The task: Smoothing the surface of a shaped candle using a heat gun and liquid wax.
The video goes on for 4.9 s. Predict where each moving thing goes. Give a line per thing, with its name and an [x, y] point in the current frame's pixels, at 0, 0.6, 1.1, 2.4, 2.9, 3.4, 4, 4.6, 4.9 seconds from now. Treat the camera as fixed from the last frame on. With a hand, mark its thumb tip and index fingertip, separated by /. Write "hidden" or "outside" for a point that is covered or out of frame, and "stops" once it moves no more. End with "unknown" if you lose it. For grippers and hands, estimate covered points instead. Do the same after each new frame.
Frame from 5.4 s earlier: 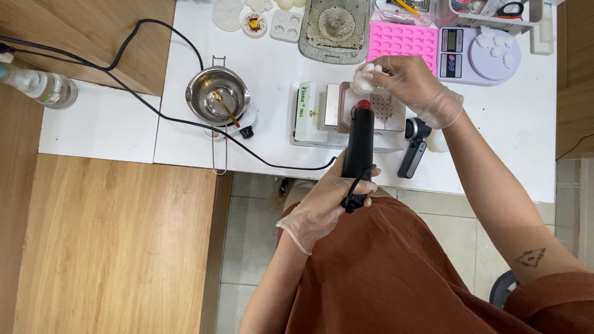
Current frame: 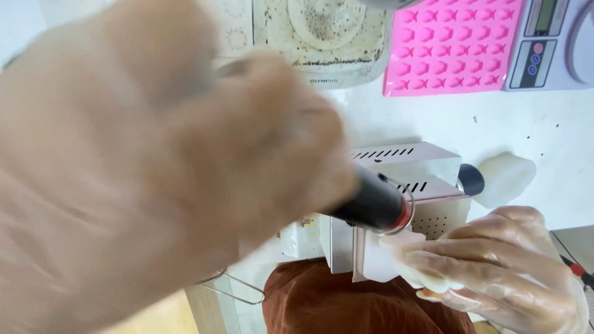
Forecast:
white paw-shaped candle: [416, 262] [425, 228] [423, 208] [428, 188] [420, 194] [423, 190] [426, 190] [425, 187] [433, 172]
right hand: [438, 282]/[450, 254] [433, 244]/[434, 224] [430, 212]/[428, 189] [436, 196]/[437, 171] [427, 200]/[424, 178] [426, 196]/[425, 177] [430, 199]/[430, 173] [431, 196]/[431, 168] [438, 182]/[438, 153]

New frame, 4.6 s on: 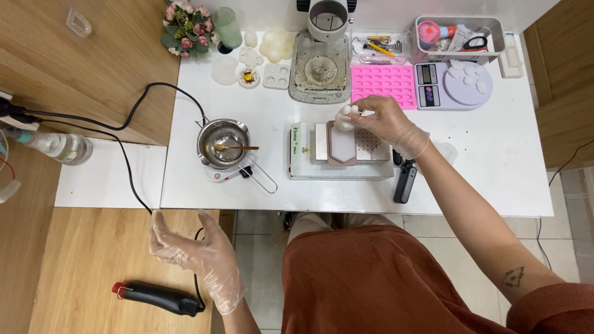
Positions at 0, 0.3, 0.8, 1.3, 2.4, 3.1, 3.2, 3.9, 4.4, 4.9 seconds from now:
white paw-shaped candle: [346, 118] [346, 113] [336, 111] [339, 107] [339, 113] [338, 116] [339, 113] [338, 105] [332, 107] [327, 111]
left hand: [200, 214]/[149, 223] [215, 199]/[169, 206] [224, 202]/[180, 196] [232, 209]/[193, 201] [241, 204]/[205, 193] [293, 181]/[274, 162] [308, 165]/[287, 144] [346, 124]/[337, 80] [337, 124]/[323, 83] [333, 128]/[314, 90]
right hand: [348, 118]/[347, 109] [350, 112]/[349, 103] [350, 104]/[347, 96] [354, 97]/[353, 89] [351, 110]/[349, 103] [340, 118]/[338, 107] [340, 118]/[337, 107] [336, 106]/[332, 96] [330, 113]/[328, 102] [328, 118]/[325, 106]

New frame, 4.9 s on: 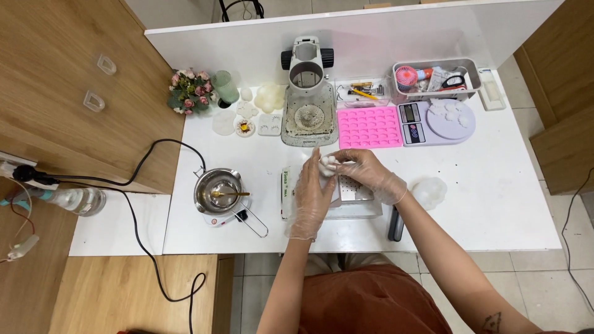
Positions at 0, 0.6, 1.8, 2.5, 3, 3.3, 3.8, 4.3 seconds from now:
left hand: [336, 178]/[316, 146] [335, 176]/[317, 145] [335, 178]/[315, 147] [335, 184]/[312, 151] [329, 199]/[301, 165] [317, 208]/[288, 176] [292, 236]/[261, 207] [304, 233]/[276, 207]
right hand: [332, 168]/[329, 156] [334, 165]/[331, 154] [334, 167]/[332, 156] [335, 170]/[332, 158] [354, 176]/[348, 162] [374, 176]/[369, 164] [411, 182]/[405, 173] [396, 179]/[390, 172]

